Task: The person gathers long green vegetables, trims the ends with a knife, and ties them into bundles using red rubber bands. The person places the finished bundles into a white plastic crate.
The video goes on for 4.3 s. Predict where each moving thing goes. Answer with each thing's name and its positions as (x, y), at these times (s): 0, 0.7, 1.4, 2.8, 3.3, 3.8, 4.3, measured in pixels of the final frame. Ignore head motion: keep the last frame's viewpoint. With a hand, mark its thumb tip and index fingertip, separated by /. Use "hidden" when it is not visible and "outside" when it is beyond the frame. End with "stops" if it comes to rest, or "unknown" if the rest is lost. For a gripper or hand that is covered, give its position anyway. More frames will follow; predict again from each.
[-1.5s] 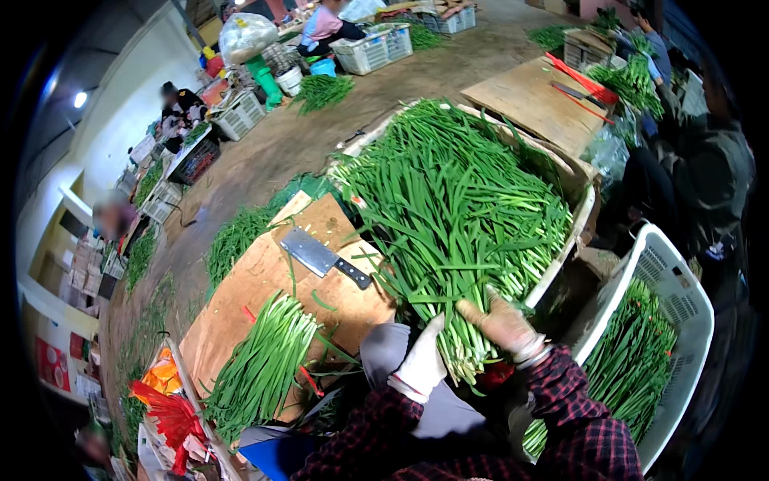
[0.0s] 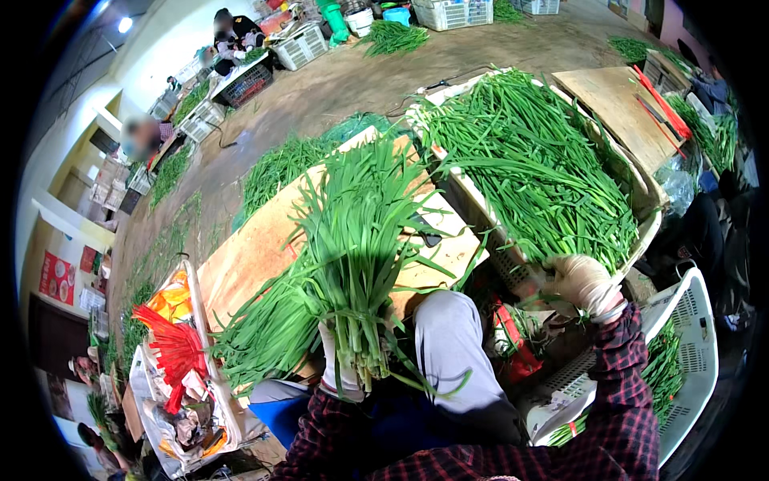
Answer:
large bunch of long green vegetables: (358, 250) (370, 261) (413, 312) (356, 117) (355, 117) (350, 169) (165, 307)
left hand: (318, 315)/(370, 302) (343, 333)/(368, 323) (377, 416)/(385, 393) (380, 199)/(371, 163) (410, 198)/(400, 153) (337, 135)/(354, 122) (75, 269)/(79, 252)
right hand: (547, 272)/(550, 261) (447, 258)/(460, 220) (434, 316)/(425, 314) (356, 184)/(353, 159) (361, 183)/(357, 111) (387, 242)/(399, 136) (373, 352)/(379, 325)

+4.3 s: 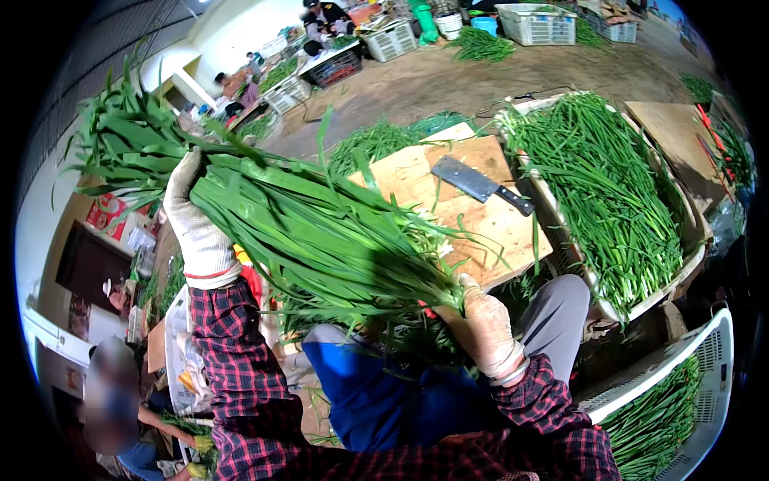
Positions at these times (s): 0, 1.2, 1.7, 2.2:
large bunch of long green vegetables: (274, 214) (247, 328) (289, 344) (309, 332)
left hand: (186, 161)/(196, 147) (131, 323)/(130, 301) (152, 302)/(150, 296) (156, 288)/(152, 281)
right hand: (442, 308)/(453, 284) (500, 305)/(503, 298) (372, 291)/(371, 289) (460, 299)/(455, 278)

